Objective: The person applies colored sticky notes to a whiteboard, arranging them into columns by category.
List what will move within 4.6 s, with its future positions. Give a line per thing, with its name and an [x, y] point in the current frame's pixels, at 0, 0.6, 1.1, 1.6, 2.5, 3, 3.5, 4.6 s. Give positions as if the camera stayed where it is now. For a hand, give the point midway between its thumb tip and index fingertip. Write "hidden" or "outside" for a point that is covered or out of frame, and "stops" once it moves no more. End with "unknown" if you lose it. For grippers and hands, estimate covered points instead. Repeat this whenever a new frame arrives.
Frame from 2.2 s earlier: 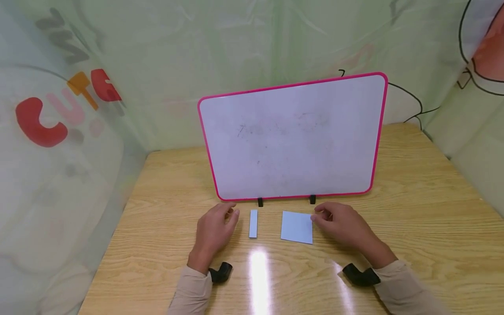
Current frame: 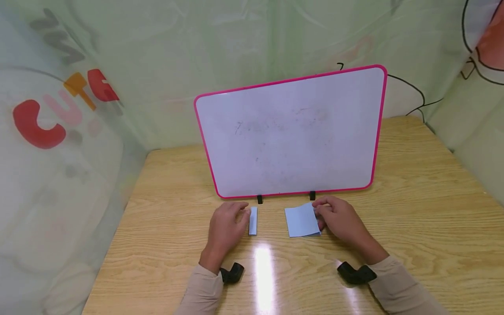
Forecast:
blue square sticky note: [302, 220] [303, 218] [302, 214] [300, 212] [289, 210] [285, 209] [282, 208] [279, 203]
left hand: [261, 208] [313, 222] [315, 226] [306, 216] [291, 215] [285, 213] [280, 210] [279, 205]
right hand: [326, 206] [326, 207] [324, 210] [318, 217] stops

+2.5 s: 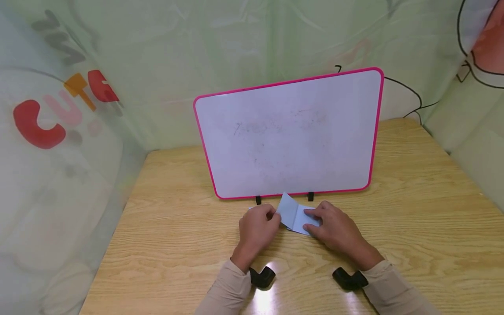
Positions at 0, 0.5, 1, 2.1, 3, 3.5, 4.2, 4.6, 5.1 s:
blue square sticky note: [287, 211] [284, 210] [280, 208] [277, 203] [280, 201] [277, 198] [269, 192] [259, 179] [250, 158]
left hand: [289, 216] [284, 213] [279, 210] [277, 205] [277, 206] [275, 203] [270, 197] [262, 186] [254, 167]

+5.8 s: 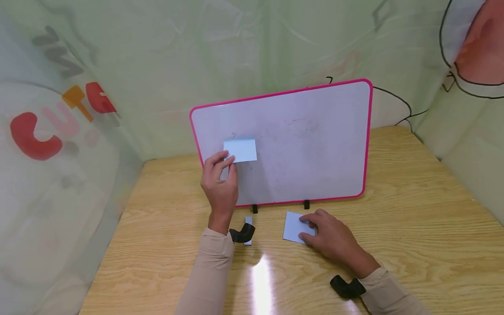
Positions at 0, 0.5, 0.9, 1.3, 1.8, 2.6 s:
left hand: [246, 157] [245, 152] [246, 150] [246, 149] [247, 151] [257, 150]

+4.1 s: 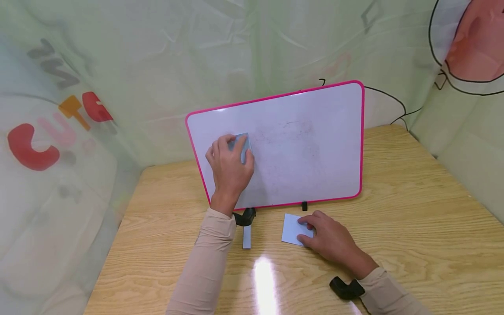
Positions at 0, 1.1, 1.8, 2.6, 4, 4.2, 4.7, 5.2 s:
left hand: [259, 142] [252, 146] [251, 147] [262, 151] [270, 168] [270, 173] [271, 189] [280, 204]

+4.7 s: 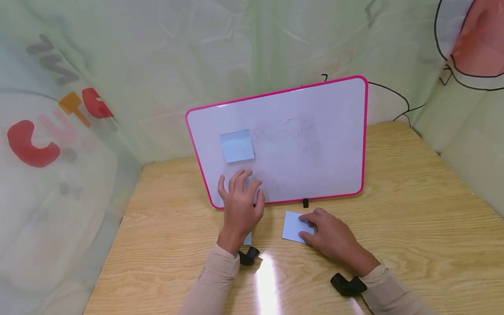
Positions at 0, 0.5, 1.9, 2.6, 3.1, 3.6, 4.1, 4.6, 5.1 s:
left hand: [272, 186] [281, 202] [307, 235] [306, 234] [313, 232] [313, 231] [311, 229] stops
right hand: [312, 227] [313, 227] [322, 222] [321, 221] [324, 218] [331, 212] [365, 194] [371, 188] [370, 183]

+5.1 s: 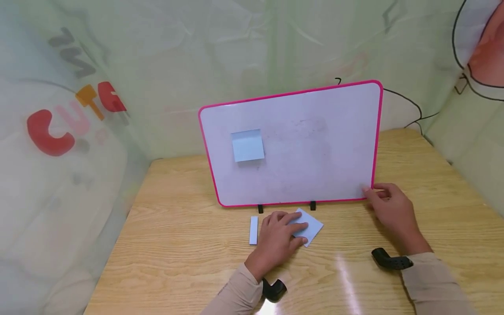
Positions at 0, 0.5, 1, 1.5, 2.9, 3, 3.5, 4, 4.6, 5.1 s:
blue square sticky note pad: [304, 227] [301, 228] [300, 228] [300, 229] [301, 228] [301, 229] [301, 229] [300, 228] [296, 229] [300, 242]
blue square sticky note: hidden [302, 219] [298, 215] [295, 216] [293, 207] [293, 207] [292, 205] [287, 200] [284, 198] [287, 206]
left hand: [319, 231] [311, 216] [311, 221] [309, 226] [307, 220] [307, 219] [306, 217] [304, 215] [306, 213] [298, 210]

